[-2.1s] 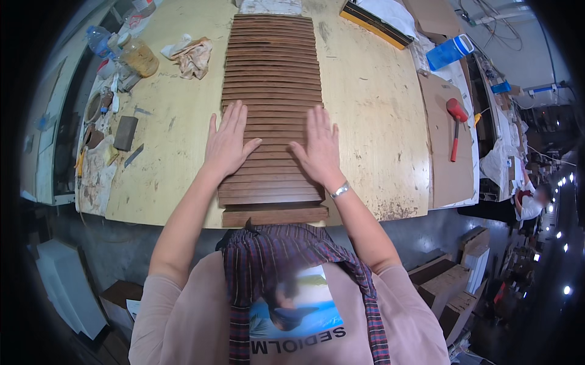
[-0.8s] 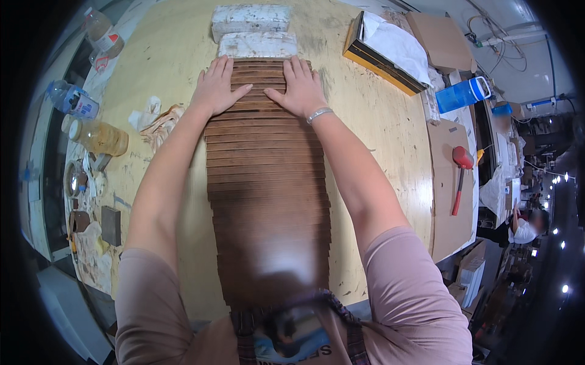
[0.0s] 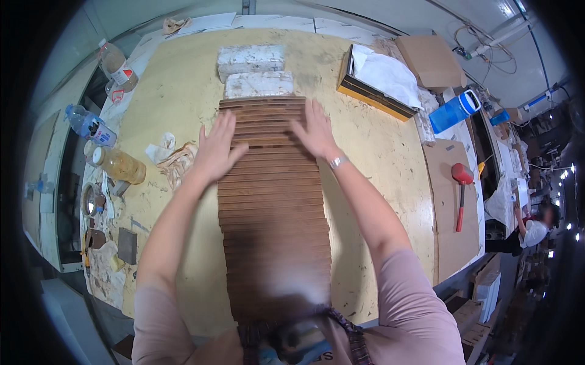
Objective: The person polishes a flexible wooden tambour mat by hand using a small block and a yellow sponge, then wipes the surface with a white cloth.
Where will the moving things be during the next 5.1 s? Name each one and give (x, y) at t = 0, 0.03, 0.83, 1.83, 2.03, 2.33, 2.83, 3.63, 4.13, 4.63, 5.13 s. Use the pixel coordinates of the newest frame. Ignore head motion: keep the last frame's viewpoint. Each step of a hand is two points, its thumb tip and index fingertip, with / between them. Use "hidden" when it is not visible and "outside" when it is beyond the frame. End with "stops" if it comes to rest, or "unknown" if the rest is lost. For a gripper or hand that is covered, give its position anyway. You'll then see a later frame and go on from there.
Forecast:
row of brown wooden slats (tambour mat): (271, 187) (273, 187) (270, 190) (271, 214) (276, 226) (275, 208) (270, 195) (276, 227) (273, 216) stops
small bunch of brown wooden slats: hidden hidden hidden hidden hidden hidden hidden (275, 313) (282, 311) (280, 314) (367, 270)
left hand: (247, 144)/(231, 113) (249, 157)/(235, 123) (246, 176)/(234, 141) (263, 321)/(253, 298) (246, 320)/(229, 292) (218, 219)/(204, 198) (231, 200)/(215, 179) (240, 327)/(226, 305) (245, 330)/(231, 313) (219, 307)/(217, 295) (218, 302)/(216, 296)
right hand: (282, 126)/(301, 101) (288, 133)/(306, 107) (293, 145)/(308, 113) (309, 311)/(330, 279) (324, 309)/(344, 276) (330, 214)/(341, 191) (306, 183)/(312, 172) (314, 324)/(313, 309) (301, 321)/(298, 314) (295, 320)/(288, 311) (384, 291)/(394, 277)

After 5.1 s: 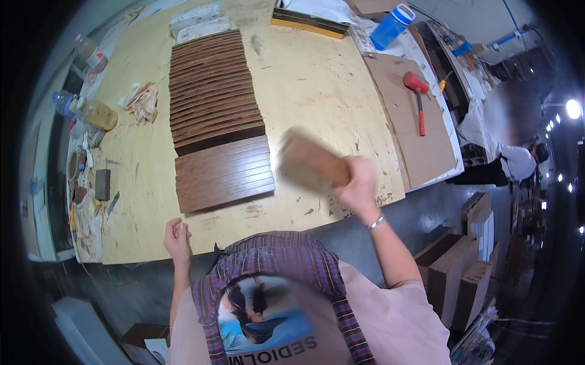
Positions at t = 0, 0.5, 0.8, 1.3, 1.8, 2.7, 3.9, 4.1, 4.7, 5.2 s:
small bunch of brown wooden slats: (317, 162) (378, 128) (376, 124) (382, 141) (368, 141) stops
left hand: (182, 224)/(181, 219) (183, 227)/(180, 223) (183, 228)/(180, 225) (185, 225)/(181, 222) (182, 212)/(162, 196) (186, 174)/(176, 164) (163, 98)/(159, 103) (160, 96)/(161, 103) (175, 58)/(173, 57) (177, 59)/(173, 56)
right hand: (338, 182)/(344, 161) (375, 151)/(394, 140) (372, 142)/(396, 129) (378, 136)/(386, 125) (317, 145)/(329, 115) (260, 147)/(273, 132) (231, 73)/(244, 64) (230, 77)/(244, 68) (235, 39)/(241, 39) (235, 40)/(243, 37)

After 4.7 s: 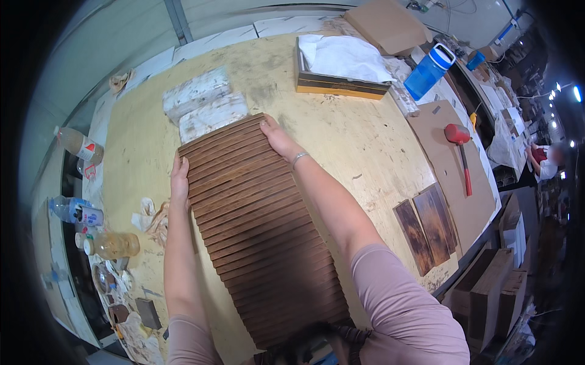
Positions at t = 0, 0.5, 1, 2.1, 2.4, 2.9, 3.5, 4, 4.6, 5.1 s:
row of brown wooden slats (tambour mat): (251, 219) (254, 217) (258, 214) (259, 214) (256, 212) (258, 214) (259, 222) (263, 234) (269, 255) (276, 262)
left hand: (186, 155)/(182, 147) (189, 156)/(181, 147) (228, 193)/(206, 160) (185, 163)/(194, 158) (172, 159)/(179, 157) (190, 152)/(184, 145) (235, 206)/(211, 175) (259, 262)/(236, 226) (239, 302)/(222, 286) (283, 350)/(265, 341)
right hand: (259, 122)/(263, 114) (258, 122)/(265, 111) (253, 160)/(259, 124) (273, 125)/(275, 118) (269, 118)/(270, 110) (264, 119)/(266, 118) (263, 185)/(269, 149) (290, 231)/(293, 193) (321, 266)/(328, 236) (348, 326)/(352, 309)

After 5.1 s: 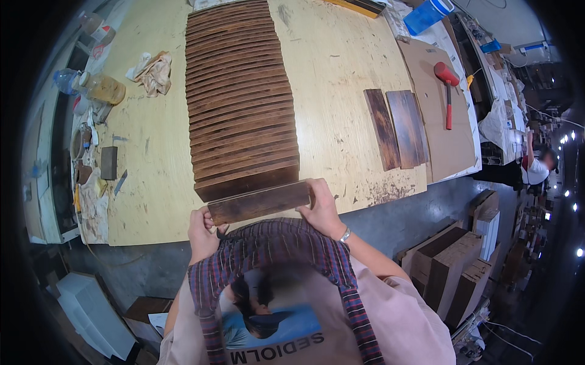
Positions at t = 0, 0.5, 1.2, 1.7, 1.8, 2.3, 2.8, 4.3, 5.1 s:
row of brown wooden slats (tambour mat): (239, 89) (239, 89) (239, 89) (239, 89) (239, 89) (240, 92) (241, 89) (266, 84) (266, 84)
single dark wooden slat: (260, 203) (254, 201) (256, 201) (253, 193) (253, 185) (250, 187) (253, 186) hidden hidden
dark gray sanding block: (109, 162) (109, 162) (109, 162) (109, 162) (109, 162) (109, 162) (109, 162) (175, 55) (198, 49)
left hand: (226, 226)/(210, 210) (210, 220)/(196, 202) (216, 217)/(207, 207) (216, 210)/(201, 195) (215, 203)/(199, 186) (191, 172)/(192, 159) (190, 119)/(200, 109) (179, 70)/(175, 50) (194, 70)/(200, 51)
right hand: (298, 208)/(305, 182) (296, 207)/(306, 180) (296, 200)/(304, 180) (296, 189)/(306, 169) (294, 184)/(305, 156) (280, 166)/(305, 131) (281, 100)/(290, 86) (234, 79)/(241, 44) (231, 32)/(245, 11)

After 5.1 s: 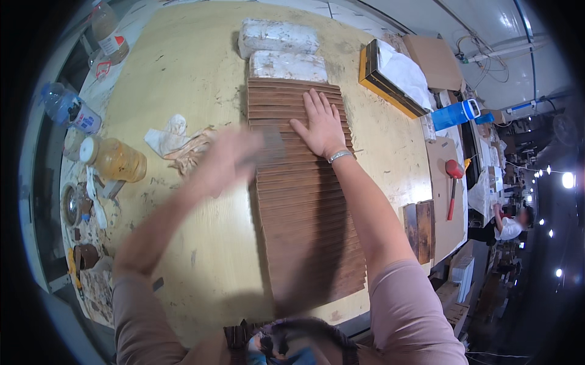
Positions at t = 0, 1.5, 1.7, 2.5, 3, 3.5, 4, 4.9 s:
row of brown wooden slats (tambour mat): (303, 178) (303, 178) (303, 178) (305, 196) stops
dark gray sanding block: (263, 147) (236, 293) (196, 277) stops
flat paste-covered spatula: hidden hidden hidden hidden hidden (79, 285) (79, 285) (75, 260)
left hand: (251, 170)/(259, 144) (241, 313)/(238, 298) (276, 291)/(262, 282) (287, 298)/(291, 280) (229, 293)/(226, 279) (123, 283)/(111, 273) (116, 283)/(109, 280) (75, 261)/(75, 261)
right hand: (291, 121)/(308, 93) (309, 298)/(315, 264) (310, 297)/(317, 263) (303, 297)/(313, 265) (304, 247)/(324, 216) (317, 245)/(334, 217) (220, 304)/(204, 294) (124, 288)/(117, 275)

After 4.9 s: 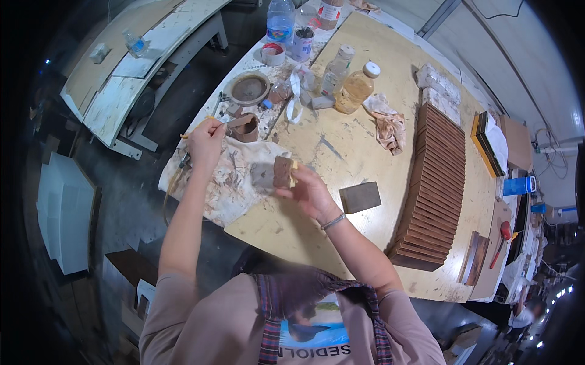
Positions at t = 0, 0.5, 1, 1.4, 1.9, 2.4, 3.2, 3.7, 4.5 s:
stained yellow sponge: (285, 172) (272, 145) (271, 137) (259, 128) (257, 128) (261, 126) (259, 129) (265, 131) (260, 140)
flat paste-covered spatula: (238, 121) (240, 123) (239, 125) (240, 130) (246, 131) (250, 131) (243, 127) (252, 141) (245, 126)
left hand: (224, 125)/(222, 127) (237, 123)/(236, 122) (226, 124)/(221, 128) (221, 146)/(222, 147) (237, 147)/(238, 150) (239, 149)/(239, 150) (238, 147)/(238, 150) (240, 156)/(240, 159) (237, 140)/(238, 143)
right hand: (290, 170)/(281, 160) (283, 148)/(273, 147) (283, 142)/(274, 143) (273, 134)/(265, 134) (272, 137)/(266, 134) (274, 134)/(269, 132) (275, 135)/(272, 132) (282, 135)/(274, 133) (276, 144)/(269, 135)

